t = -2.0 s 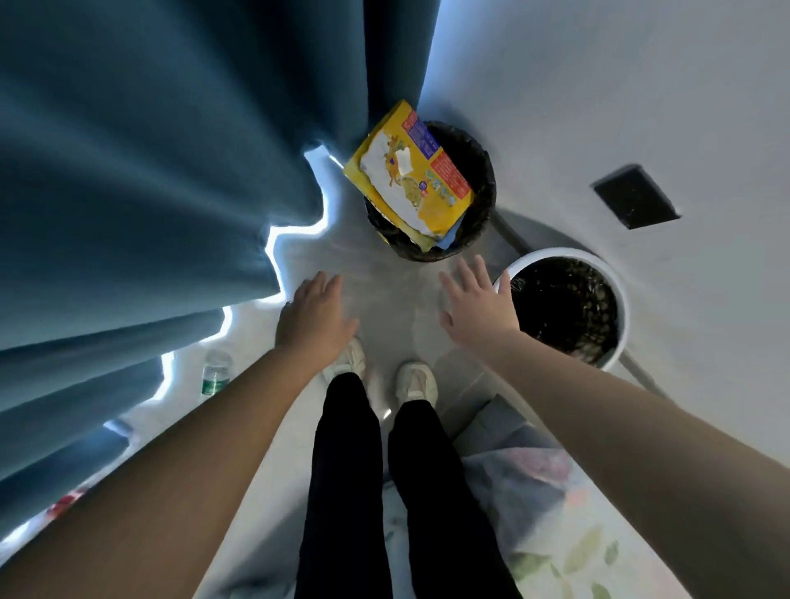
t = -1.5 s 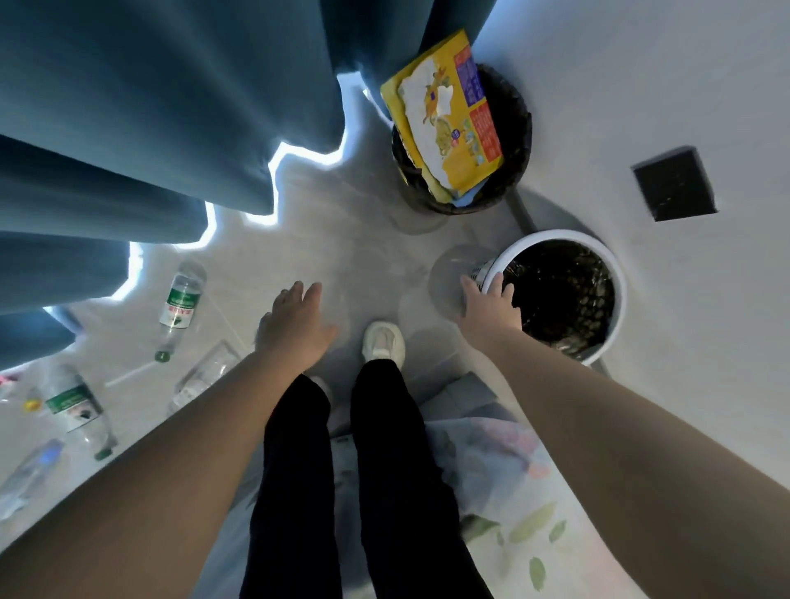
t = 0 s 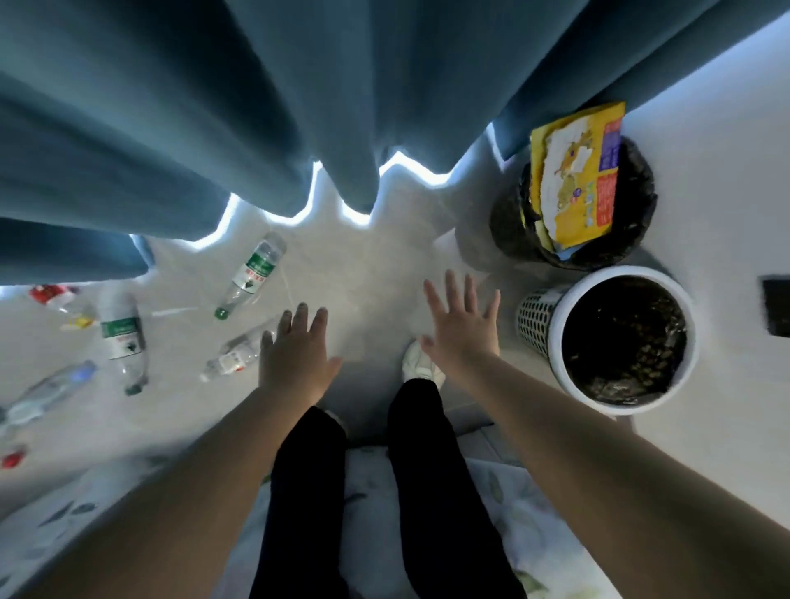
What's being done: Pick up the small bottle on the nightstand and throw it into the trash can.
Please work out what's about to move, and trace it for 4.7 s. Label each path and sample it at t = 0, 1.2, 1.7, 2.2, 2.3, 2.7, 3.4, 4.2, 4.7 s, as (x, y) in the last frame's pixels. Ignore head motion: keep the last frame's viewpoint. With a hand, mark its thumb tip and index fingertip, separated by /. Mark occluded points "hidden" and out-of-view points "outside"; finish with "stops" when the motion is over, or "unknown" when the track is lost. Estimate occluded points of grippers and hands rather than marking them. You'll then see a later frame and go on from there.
left hand: (340, 351)/(321, 301) outside outside outside outside outside outside unknown
right hand: (420, 330)/(429, 275) outside outside outside outside outside outside unknown

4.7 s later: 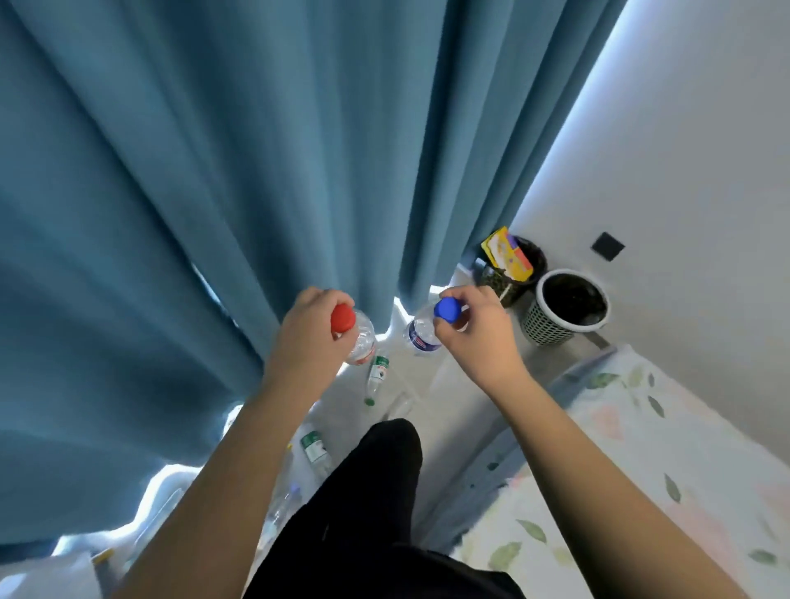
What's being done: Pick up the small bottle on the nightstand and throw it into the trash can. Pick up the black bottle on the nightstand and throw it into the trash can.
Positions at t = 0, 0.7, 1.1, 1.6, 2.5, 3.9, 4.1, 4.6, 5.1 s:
small clear bottle with red cap: (354, 333) (484, 234) (519, 210) (602, 215) hidden hidden hidden hidden hidden
small clear bottle with blue cap: (431, 326) (545, 249) (576, 235) (634, 241) (564, 310) hidden hidden hidden hidden
left hand: (352, 325)/(351, 305) (489, 223)/(494, 211) (524, 199)/(529, 191) (604, 210)/(607, 206) (553, 302)/(554, 301) (586, 191)/(566, 164) (551, 201)/(522, 179) (415, 343)/(362, 347) (303, 501)/(233, 543)
right hand: (440, 322)/(439, 301) (553, 239)/(559, 226) (588, 225)/(592, 216) (645, 234)/(645, 229) (564, 309)/(569, 304) (599, 193)/(599, 170) (575, 197)/(566, 165) (430, 291)/(397, 249) (323, 412)/(266, 377)

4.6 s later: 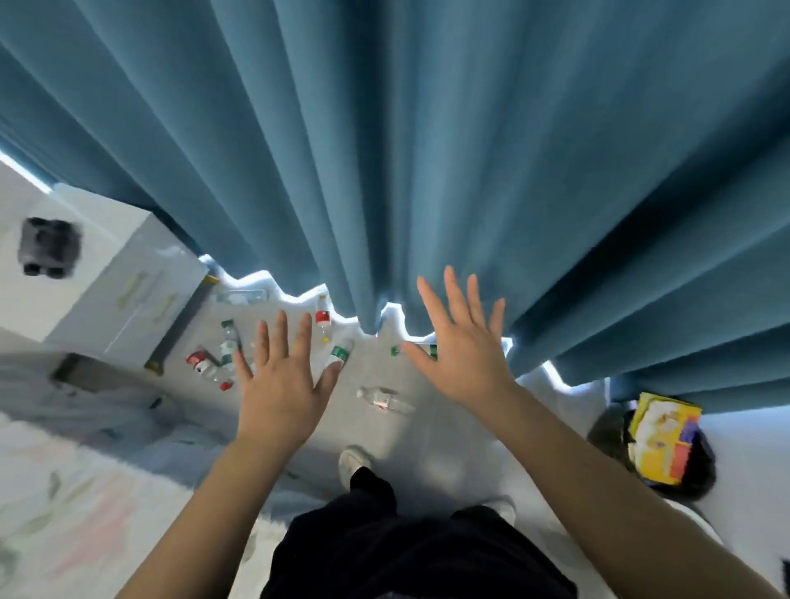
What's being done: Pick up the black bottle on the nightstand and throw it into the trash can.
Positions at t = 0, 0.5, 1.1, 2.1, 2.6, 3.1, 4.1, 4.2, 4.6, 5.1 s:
black bottle: (35, 246) (35, 246) (35, 246) (35, 246) (35, 239) (23, 235) (155, 129) (194, 133) (403, 182) (711, 246)
black bottle: (61, 248) (61, 248) (61, 248) (61, 248) (66, 245) (82, 229) (264, 163) (306, 182) (503, 292) outside
left hand: (335, 356)/(303, 311) (153, 344)/(112, 316) (62, 285)/(11, 278) outside (43, 244)/(27, 242) (33, 242)/(20, 243) (168, 160)/(163, 146) (205, 164)/(197, 142) (399, 214)/(403, 185) (692, 276)/(699, 241)
right hand: (404, 339)/(424, 277) (231, 317)/(233, 257) (118, 240)/(104, 193) outside/(18, 218) (50, 253)/(88, 237) (63, 237)/(95, 232) (239, 175)/(278, 170) (279, 188)/(320, 188) (460, 279)/(516, 295) (744, 370)/outside

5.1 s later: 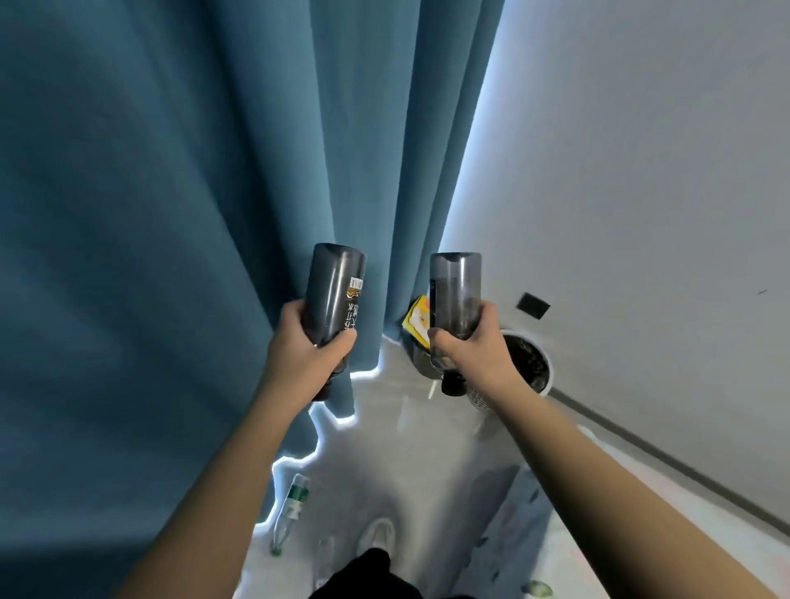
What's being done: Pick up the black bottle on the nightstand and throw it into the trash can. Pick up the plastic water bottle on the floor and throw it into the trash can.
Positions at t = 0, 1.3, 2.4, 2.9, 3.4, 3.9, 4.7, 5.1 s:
black bottle: (332, 309) hidden hidden hidden (492, 376) stops
black bottle: (454, 312) (521, 378) (511, 389) (511, 389) (511, 389) (511, 389) hidden hidden
left hand: (349, 330)/(322, 307) (496, 371)/(491, 358) (499, 389)/(495, 381) (501, 376)/(499, 364) (472, 376)/(455, 360) (396, 504)/(367, 498) outside outside
right hand: (431, 334)/(460, 309) (514, 377)/(525, 375) (505, 394)/(510, 386) (516, 388)/(521, 375) (497, 377)/(493, 354) (416, 464)/(391, 439) outside outside

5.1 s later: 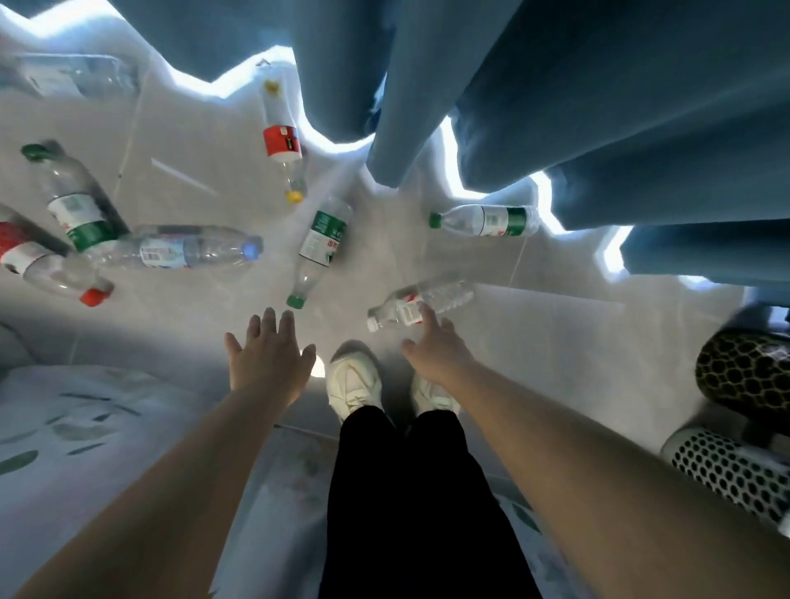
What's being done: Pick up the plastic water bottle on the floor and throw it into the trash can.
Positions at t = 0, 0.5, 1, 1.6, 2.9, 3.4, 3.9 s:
green-label water bottle: (321, 246) (321, 246) (327, 253) (316, 285) hidden hidden outside
clear bottle with white cap and red-white label: (420, 305) (424, 304) (415, 277) (448, 307) hidden hidden outside
left hand: (310, 341)/(284, 306) (324, 296)/(314, 257) (346, 290)/(313, 263) (346, 326)/(307, 312) unknown
right hand: (405, 340)/(420, 301) (402, 309)/(420, 287) (407, 305)/(430, 260) (425, 309)/(456, 282) unknown

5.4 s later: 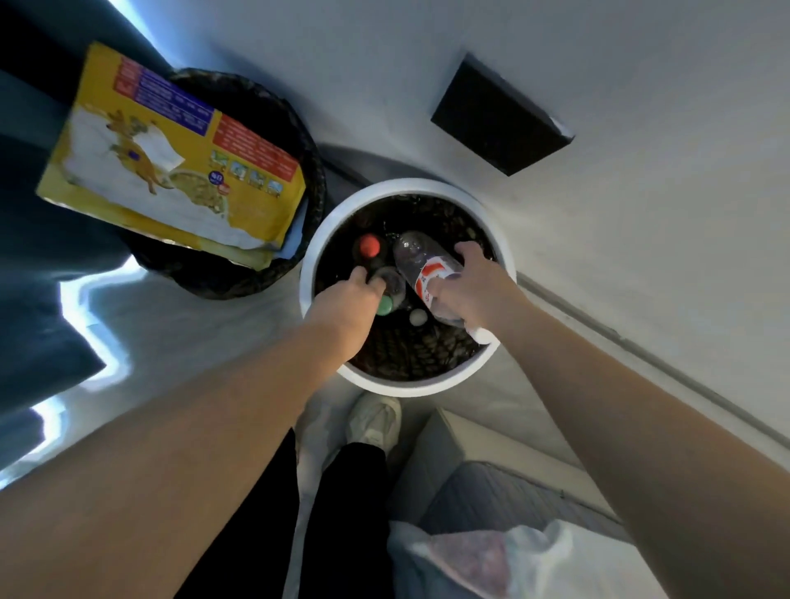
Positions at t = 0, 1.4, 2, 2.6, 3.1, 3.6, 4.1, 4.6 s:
clear bottle with white cap and red-white label: (438, 282) (402, 252) (402, 252) (402, 252) hidden hidden hidden hidden
green-label water bottle: (29, 520) (29, 520) (29, 520) (29, 520) (29, 520) (29, 520) (24, 519) (2, 585)
left hand: (358, 307)/(374, 281) (230, 445)/(209, 353) outside outside outside outside outside outside
right hand: (431, 285)/(456, 244) (355, 417)/(354, 321) outside outside outside outside (32, 567)/(13, 576) outside

